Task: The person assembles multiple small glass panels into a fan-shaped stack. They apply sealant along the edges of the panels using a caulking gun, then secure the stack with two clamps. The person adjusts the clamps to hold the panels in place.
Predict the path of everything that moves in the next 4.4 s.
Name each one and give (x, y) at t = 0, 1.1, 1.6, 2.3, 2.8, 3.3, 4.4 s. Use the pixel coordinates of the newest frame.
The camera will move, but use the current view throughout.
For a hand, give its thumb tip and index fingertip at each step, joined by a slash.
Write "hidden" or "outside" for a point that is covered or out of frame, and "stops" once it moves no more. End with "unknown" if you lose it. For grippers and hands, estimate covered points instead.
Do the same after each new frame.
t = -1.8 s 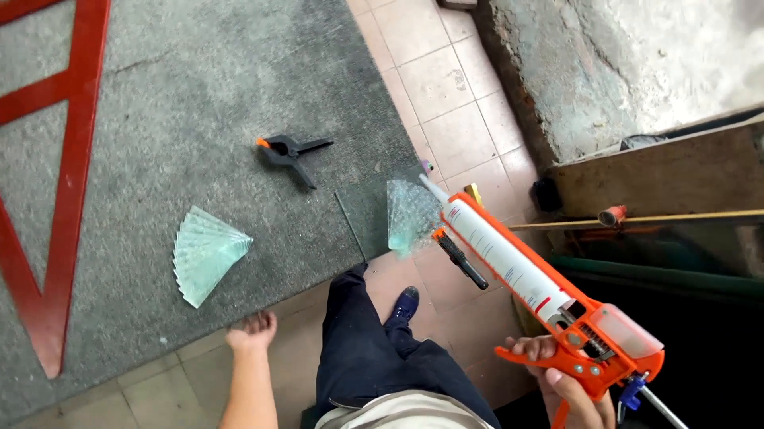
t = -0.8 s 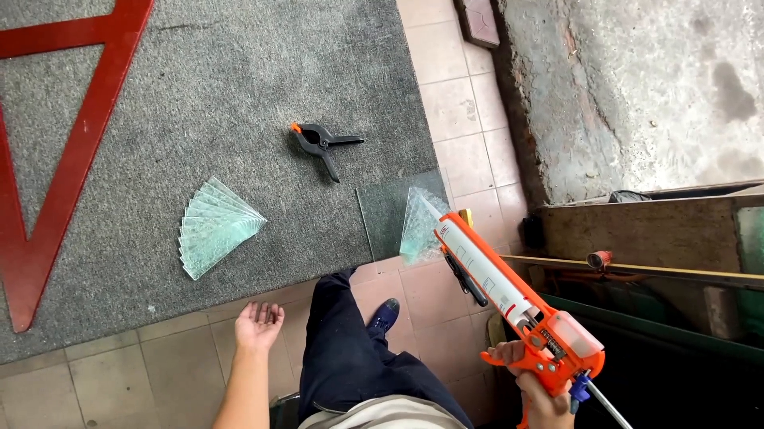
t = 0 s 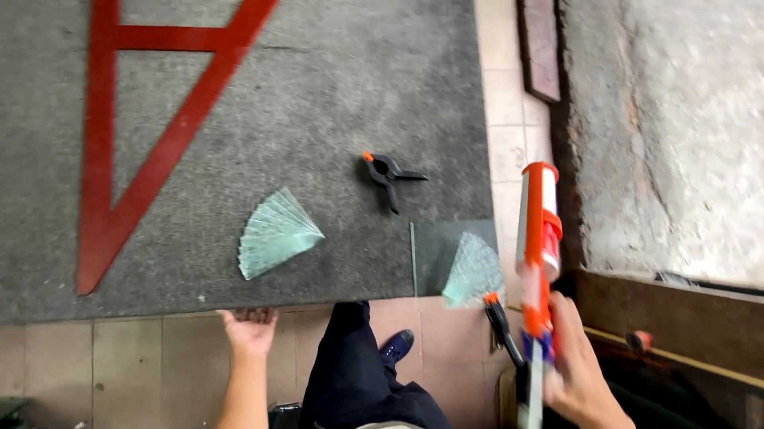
orange caulking gun: (538, 268) (369, 79) stops
fan-shaped stack of glass panels: (277, 235) (292, 242) (404, 298) (419, 265) stops
left hand: (219, 309)/(246, 305) (267, 237)/(265, 238) (395, 288)/(387, 269) (432, 253)/(428, 245) (429, 252)/(423, 239) (432, 255)/(428, 245) (427, 254)/(416, 238)
right hand: (531, 326)/(533, 307) (324, 222)/(325, 231) (460, 295)/(448, 298) (455, 311)/(449, 306) (461, 306)/(454, 303) (457, 301)/(455, 300) (458, 297)/(455, 300)

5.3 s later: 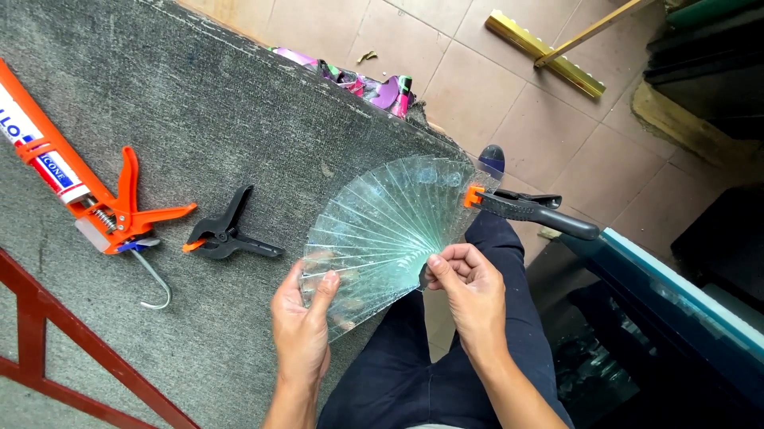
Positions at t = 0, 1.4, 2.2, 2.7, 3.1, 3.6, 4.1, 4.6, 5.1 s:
fan-shaped stack of glass panels: (356, 262) (346, 290) (340, 290) (336, 291) (333, 290) (331, 293) (331, 284) (339, 290) (311, 280)
left hand: (335, 273)/(329, 255) (313, 304)/(310, 281) (309, 305)/(306, 281) (305, 309)/(299, 282) (303, 309)/(298, 284) (301, 310)/(297, 287) (301, 305)/(298, 279) (312, 305)/(310, 285) (282, 310)/(250, 302)
right hand: (430, 256)/(432, 262) (422, 194)/(370, 188) (442, 190)/(366, 190) (410, 201)/(352, 196) (418, 217)/(360, 195) (441, 166)/(405, 146) (473, 264)/(465, 250) (443, 289)/(434, 272) (422, 304)/(395, 276)

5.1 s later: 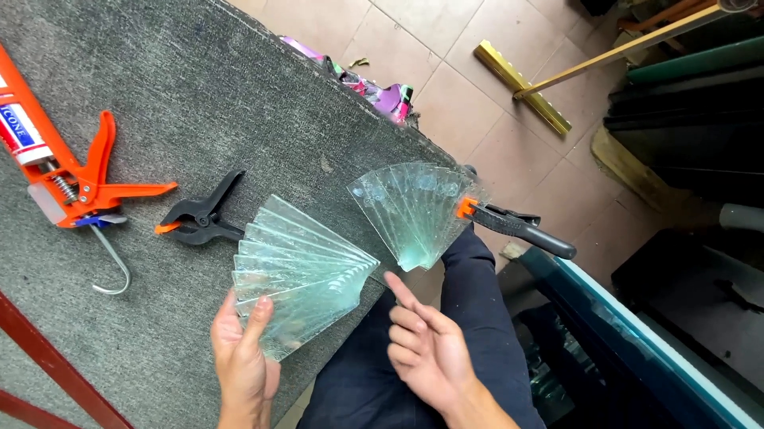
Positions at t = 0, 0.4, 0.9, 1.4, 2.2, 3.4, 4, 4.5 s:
fan-shaped stack of glass panels: (298, 274) (309, 284) (304, 284) (307, 285) (335, 273) (354, 262) stops
left hand: (269, 301)/(228, 292) (276, 310)/(239, 300) (274, 312)/(234, 300) (277, 313)/(238, 301) (305, 295)/(296, 270) (328, 277)/(319, 258) stops
right hand: (414, 306)/(388, 276) (403, 291)/(393, 264) (446, 324)/(432, 300) (458, 321)/(448, 283) (422, 253)/(394, 255) (423, 262)/(439, 244) stops

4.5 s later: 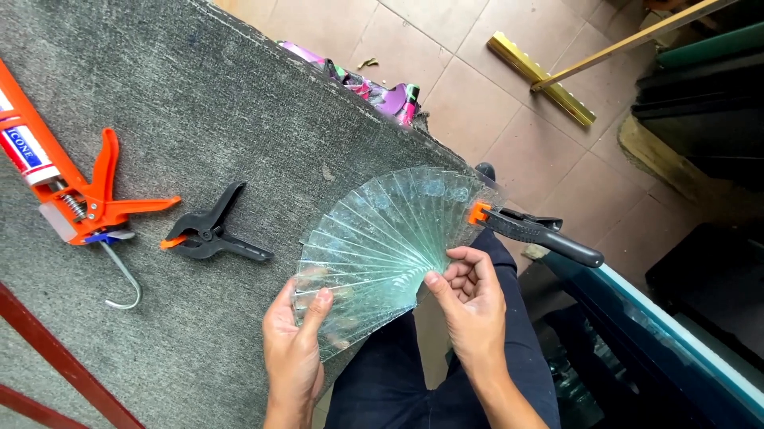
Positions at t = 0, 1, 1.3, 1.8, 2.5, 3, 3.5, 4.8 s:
fan-shaped stack of glass panels: (356, 272) (356, 268) (356, 268) (356, 267) (355, 265) (356, 264) (353, 267) (331, 284)
fan-shaped stack of glass panels: (430, 214) (430, 214) (430, 214) (430, 214) (430, 214) (430, 214) (434, 216) (410, 209)
left hand: (328, 289)/(324, 271) (327, 281)/(326, 261) (326, 282)/(306, 260) (322, 285)/(291, 267) (324, 282)/(323, 260) (327, 282)/(322, 259) (326, 283)/(324, 259) (305, 284)/(313, 267)
right hand: (428, 274)/(447, 256) (428, 274)/(446, 257) (428, 273)/(446, 257) (428, 274)/(446, 258) (454, 274)/(455, 258) (450, 254)/(443, 254) (441, 256)/(433, 257) (338, 199)/(328, 186)

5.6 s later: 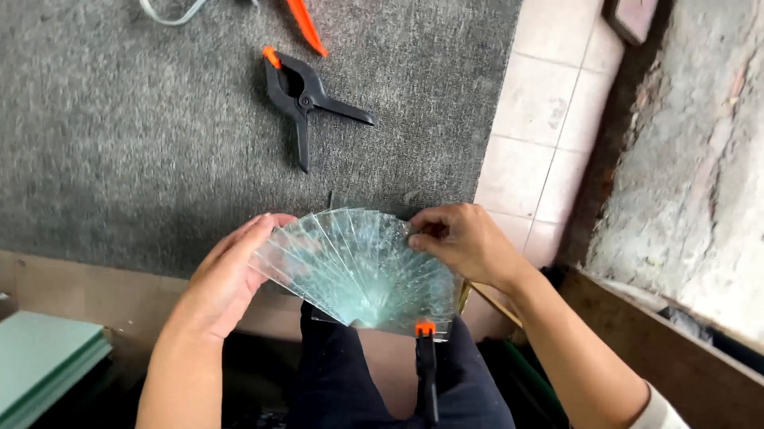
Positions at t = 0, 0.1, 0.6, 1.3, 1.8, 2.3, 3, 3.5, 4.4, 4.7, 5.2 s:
fan-shaped stack of glass panels: (408, 276) (410, 275) (406, 281) (400, 268) (402, 264) (394, 261) stops
black spring clamp with orange tips: (306, 101) (306, 101) (306, 101) (306, 101) (354, 120) (449, 117) (503, 202) (482, 221) (480, 226) (481, 224) (478, 220)
square clear glass plate: (388, 265) (391, 264) (386, 267) (396, 254) (399, 252) (391, 253) (385, 250) (382, 248) (387, 247) (379, 248) (376, 252)
left hand: (275, 219)/(299, 221) (269, 229)/(297, 225) (348, 322)/(313, 254) (361, 308)/(321, 253) (363, 306)/(316, 251) (361, 312)/(314, 254) (358, 306)/(314, 250) (356, 306)/(313, 249) (360, 309)/(311, 253) (357, 304)/(312, 249) (354, 304)/(312, 250)
right hand: (413, 243)/(409, 234) (414, 244)/(411, 234) (416, 244)/(421, 248) (310, 149)/(324, 52) (347, 149)/(366, 75) (485, 158)/(473, 127) (550, 203)/(503, 207) (524, 219)/(479, 208) (525, 236)/(474, 205) (525, 230)/(475, 215) (521, 222)/(473, 213)

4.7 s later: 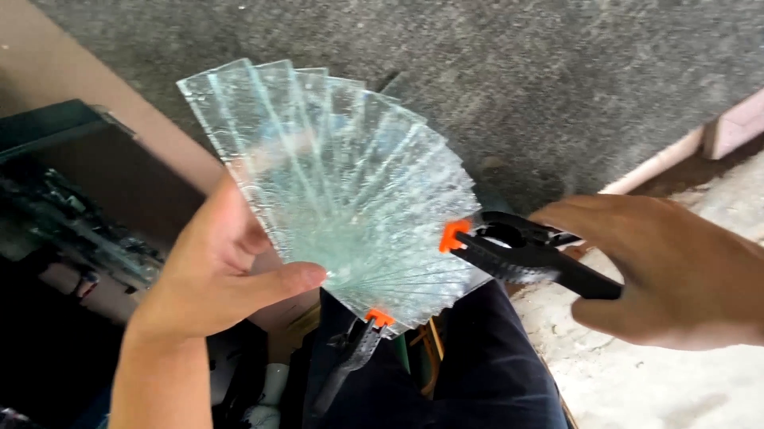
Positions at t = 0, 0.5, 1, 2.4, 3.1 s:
black spring clamp with orange tips: (356, 355) (338, 359) (334, 358) (359, 349) (362, 347)
black spring clamp with orange tips: (525, 254) (524, 246) (525, 244) (546, 261) (513, 256)
left hand: (321, 271)/(301, 137) (318, 269)/(302, 139) (315, 277)/(301, 141) (312, 284)/(294, 151) (316, 286)/(298, 148)
right hand: (578, 302)/(524, 237) (578, 289)/(522, 231) (580, 287)/(522, 235) (602, 309)/(547, 234) (566, 311)/(516, 234)

